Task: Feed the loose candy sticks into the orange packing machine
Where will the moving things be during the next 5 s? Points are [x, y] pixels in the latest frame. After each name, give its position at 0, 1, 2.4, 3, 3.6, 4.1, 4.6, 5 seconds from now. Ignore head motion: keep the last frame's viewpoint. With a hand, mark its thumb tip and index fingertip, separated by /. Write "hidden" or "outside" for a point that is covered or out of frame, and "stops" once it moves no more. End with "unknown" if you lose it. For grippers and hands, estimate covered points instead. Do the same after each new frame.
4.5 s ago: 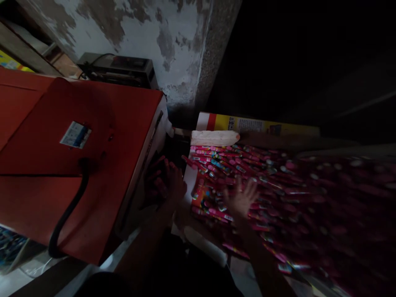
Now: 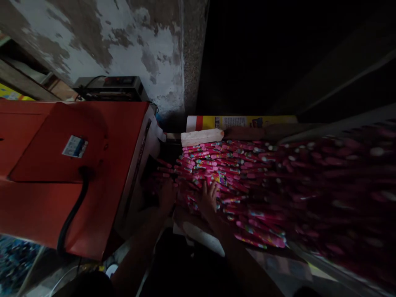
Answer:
pile of pink candy sticks: [207, 177] [204, 178] [202, 176] [201, 180] [201, 179] [223, 182] [206, 178] [207, 182]
left hand: [173, 185]/[175, 181] [185, 179]/[181, 167] [181, 164]/[173, 156] [178, 162]/[174, 156] [176, 190]/[174, 179] [227, 190]/[226, 174] [193, 189]/[193, 174] [182, 186]/[178, 175]
right hand: [198, 191]/[206, 179] [197, 181]/[205, 169] [190, 177]/[198, 166] [186, 186]/[189, 174] [199, 178]/[205, 167] [230, 183]/[239, 176] [198, 184]/[200, 176] [209, 204]/[215, 187]

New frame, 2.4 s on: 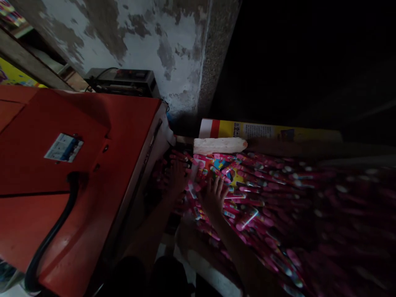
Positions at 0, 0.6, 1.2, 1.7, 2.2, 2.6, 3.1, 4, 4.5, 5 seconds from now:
pile of pink candy sticks: [210, 188] [209, 192] [209, 192] [235, 199] [215, 192] [216, 196] [217, 195] [215, 192] [215, 194] [230, 197]
left hand: [188, 173]/[181, 162] [186, 171]/[181, 163] [181, 204]/[179, 190] [243, 213]/[243, 193] [201, 206]/[202, 187] [188, 199]/[184, 185] [193, 204]/[194, 188] [192, 211]/[193, 195] [179, 214]/[183, 198] [175, 213]/[179, 214]
right hand: [198, 190]/[209, 178] [192, 200]/[197, 185] [209, 193]/[218, 181] [247, 205]/[259, 197] [208, 202]/[210, 190] [218, 226]/[228, 206] [214, 227]/[220, 207] [199, 213]/[206, 195] [190, 209]/[199, 192] [239, 287]/[257, 267]

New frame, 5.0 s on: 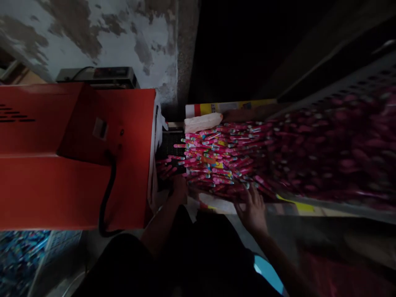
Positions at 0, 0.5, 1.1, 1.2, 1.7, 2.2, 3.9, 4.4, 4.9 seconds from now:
pile of pink candy sticks: [213, 161] [213, 161] [213, 161] [213, 161] [213, 161] [213, 161] [206, 161] [224, 155] [212, 159]
single pink candy stick: hidden [230, 197] outside outside [257, 248] hidden hidden hidden hidden
left hand: [183, 180]/[185, 181] [224, 200]/[223, 197] [287, 251]/[287, 251] [293, 257]/[290, 252] [248, 246]/[238, 242] [184, 187]/[185, 187] [189, 171]/[189, 171] [234, 143]/[231, 131] [203, 160]/[201, 147]
right hand: [235, 199]/[243, 184] [262, 232]/[262, 213] outside outside [272, 260]/[263, 255] [249, 202]/[244, 197] [188, 153]/[191, 142] [238, 136]/[243, 129] [204, 155]/[207, 146]

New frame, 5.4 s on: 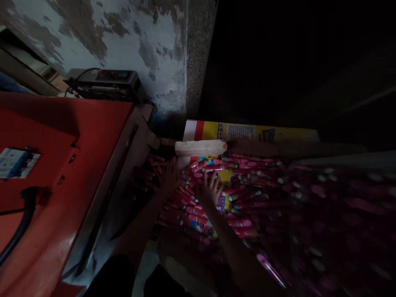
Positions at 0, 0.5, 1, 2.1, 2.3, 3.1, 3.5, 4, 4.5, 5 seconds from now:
pile of pink candy sticks: [198, 196] [215, 201] [201, 200] [210, 206] [211, 206] [213, 199] [228, 188] [205, 198] [191, 196] [197, 199]
left hand: [180, 174]/[175, 161] [215, 213]/[215, 191] [179, 208]/[182, 187] [211, 258]/[221, 226] [220, 263]/[233, 240] [204, 209]/[205, 189] [252, 184]/[254, 167] [200, 204]/[203, 184] [190, 192]/[188, 173] [197, 204]/[193, 180]
right hand: [197, 184]/[205, 172] [231, 200]/[241, 188] [194, 199]/[200, 187] [226, 243]/[232, 222] [239, 255]/[243, 233] [228, 204]/[238, 190] [258, 174]/[268, 165] [205, 194]/[210, 182] [195, 186]/[200, 174] [205, 196]/[215, 183]

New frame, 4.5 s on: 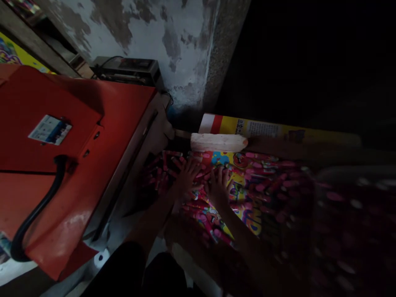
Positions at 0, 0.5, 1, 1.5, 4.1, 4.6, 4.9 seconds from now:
pile of pink candy sticks: [201, 190] [206, 194] [193, 191] [195, 197] [264, 230] [238, 211] [225, 209]
left hand: [201, 185]/[201, 166] [208, 198]/[206, 173] [189, 178]/[191, 164] [193, 224]/[206, 210] [171, 207]/[171, 191] [167, 215]/[165, 198] [184, 218]/[188, 202]
right hand: [207, 180]/[213, 169] [218, 190]/[230, 179] [198, 192]/[209, 180] [198, 230]/[197, 211] [372, 280]/[393, 275] [288, 233]/[315, 239] [232, 230]/[239, 210]

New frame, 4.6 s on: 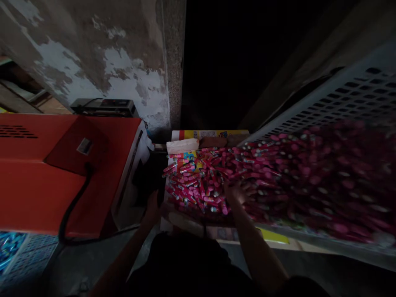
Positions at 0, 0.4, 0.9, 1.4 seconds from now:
pile of pink candy sticks: [204, 181] [197, 182] [193, 177] [187, 180]
left hand: [161, 202]/[158, 191] [174, 198]/[174, 187] [189, 187]/[186, 175] [169, 187]/[166, 176]
right hand: [226, 180]/[238, 180] [202, 190]/[204, 179] [190, 185]/[197, 174] [183, 167]/[183, 168]

